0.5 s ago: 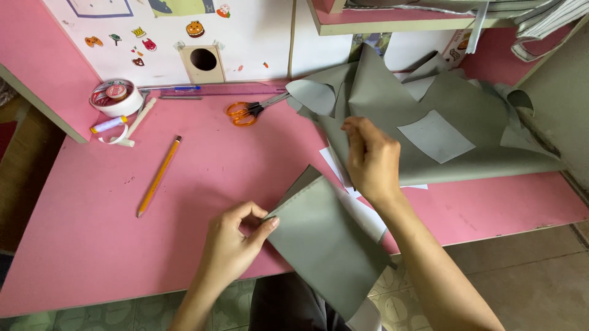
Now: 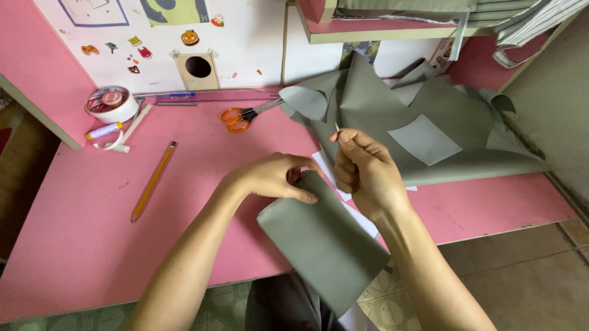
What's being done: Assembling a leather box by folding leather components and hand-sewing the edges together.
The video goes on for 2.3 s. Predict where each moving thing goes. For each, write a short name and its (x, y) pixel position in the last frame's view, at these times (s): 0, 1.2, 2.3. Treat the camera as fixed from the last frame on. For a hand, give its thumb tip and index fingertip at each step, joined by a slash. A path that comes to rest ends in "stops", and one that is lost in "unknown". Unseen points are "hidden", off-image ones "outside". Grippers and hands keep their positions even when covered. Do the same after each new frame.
folded grey-green leather piece: (322, 241) (319, 156) (310, 151)
sewing needle with thread: (337, 130) (311, 200) (288, 197)
left hand: (314, 201)/(316, 173) (292, 203)/(289, 194) (280, 181)/(287, 186)
right hand: (345, 135)/(334, 137) (318, 206)/(307, 212) (299, 198)/(288, 205)

